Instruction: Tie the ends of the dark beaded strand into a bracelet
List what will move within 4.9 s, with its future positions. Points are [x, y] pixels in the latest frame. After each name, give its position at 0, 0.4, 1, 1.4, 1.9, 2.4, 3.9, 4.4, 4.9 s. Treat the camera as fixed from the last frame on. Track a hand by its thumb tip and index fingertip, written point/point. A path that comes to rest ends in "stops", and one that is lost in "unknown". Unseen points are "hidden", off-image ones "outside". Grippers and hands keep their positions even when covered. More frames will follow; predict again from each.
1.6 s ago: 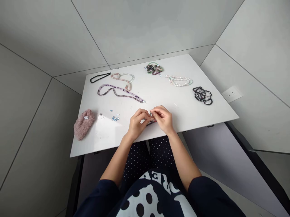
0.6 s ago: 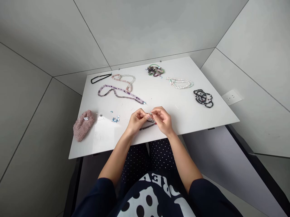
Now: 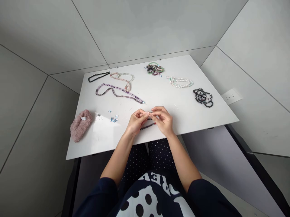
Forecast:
left hand: [150, 112]/[145, 116] [140, 108]/[139, 112] [135, 107]/[131, 111] [133, 108]/[127, 112] [135, 109]/[130, 113] [138, 110]/[133, 114] [137, 103]/[145, 106] [143, 108]/[143, 106] [145, 112]/[142, 105]
right hand: [151, 116]/[151, 115] [158, 112]/[158, 113] [159, 111]/[160, 111] [161, 108]/[162, 109] [157, 111]/[158, 111] [157, 110]/[158, 110] [154, 114]/[160, 114] [149, 117]/[151, 111] [151, 115]/[158, 114]

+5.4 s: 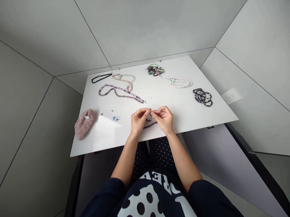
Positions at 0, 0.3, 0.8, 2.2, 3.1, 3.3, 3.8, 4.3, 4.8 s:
left hand: [150, 111]/[149, 110] [149, 112]/[149, 112] [154, 115]/[155, 115] [152, 115]/[151, 113] [151, 114]/[150, 112] [151, 114]/[151, 113] [152, 116]/[154, 114] [150, 114]/[152, 116] [150, 114]/[151, 116]
right hand: [152, 113]/[159, 113] [156, 110]/[163, 110] [154, 106]/[160, 105] [154, 110]/[154, 112] [153, 112]/[151, 114] [152, 111]/[152, 114] [153, 110]/[153, 114] [155, 118]/[156, 114] [150, 116]/[149, 115]

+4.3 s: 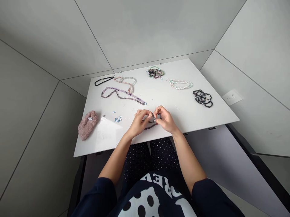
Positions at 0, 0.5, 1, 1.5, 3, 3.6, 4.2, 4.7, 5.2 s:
left hand: [151, 115]/[152, 117] [151, 115]/[152, 117] [141, 109]/[140, 110] [137, 109]/[136, 111] [152, 116]/[147, 113] [152, 119]/[152, 117] [151, 116]/[150, 117] [151, 116]/[150, 117] [151, 119]/[153, 121]
right hand: [155, 119]/[157, 115] [150, 117]/[150, 116] [160, 111]/[160, 110] [163, 111]/[164, 110] [152, 115]/[156, 111] [153, 117]/[161, 115] [154, 115]/[158, 115] [153, 116]/[158, 115] [155, 114]/[162, 115]

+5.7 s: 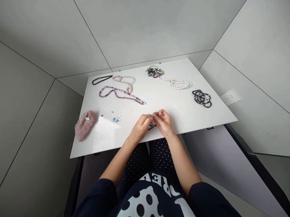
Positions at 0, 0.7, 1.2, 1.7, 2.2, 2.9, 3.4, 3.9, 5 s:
left hand: [150, 121]/[155, 120] [150, 122]/[153, 123] [150, 118]/[148, 119] [149, 115]/[147, 117] [141, 110]/[136, 113] [133, 117]/[136, 120] [138, 117]/[141, 120] [140, 114]/[140, 118] [147, 108]/[141, 112]
right hand: [154, 115]/[161, 116] [154, 115]/[160, 116] [152, 120]/[154, 119] [150, 118]/[150, 117] [157, 114]/[157, 114] [163, 110]/[163, 111] [157, 114]/[157, 114] [153, 115]/[152, 116] [150, 117]/[149, 116]

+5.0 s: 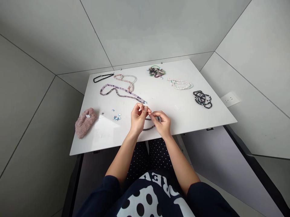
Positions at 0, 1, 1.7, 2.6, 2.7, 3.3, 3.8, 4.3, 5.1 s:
left hand: [149, 107]/[142, 111] [151, 115]/[152, 113] [148, 111]/[148, 111] [154, 116]/[152, 113] [154, 116]/[150, 111] [154, 119]/[151, 110] [151, 115]/[149, 113] [149, 114]/[148, 114] [148, 115]/[148, 116]
right hand: [151, 116]/[150, 115] [151, 117]/[151, 116] [157, 113]/[156, 113] [153, 115]/[152, 114] [153, 115]/[152, 114] [153, 115]/[151, 114] [151, 116]/[148, 115] stops

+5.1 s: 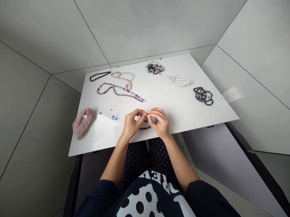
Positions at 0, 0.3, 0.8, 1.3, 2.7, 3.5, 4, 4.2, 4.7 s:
dark beaded strand with red bead: [145, 124] [147, 123] [148, 123] [148, 123] [149, 122] [152, 120] [154, 121] [153, 123] [150, 125]
left hand: [146, 114]/[146, 115] [147, 114]/[147, 114] [148, 115]/[149, 115] [149, 114]/[149, 116] [138, 110]/[137, 113] [143, 113]/[142, 116] [152, 118]/[152, 119] [155, 119]/[156, 120] [150, 115]/[150, 114]
right hand: [149, 117]/[147, 117] [151, 115]/[150, 114] [152, 114]/[150, 113] [152, 114]/[150, 113] [167, 108]/[166, 111] [165, 108]/[165, 111] [162, 110]/[161, 110] [158, 111]/[158, 111] [151, 116]/[149, 111]

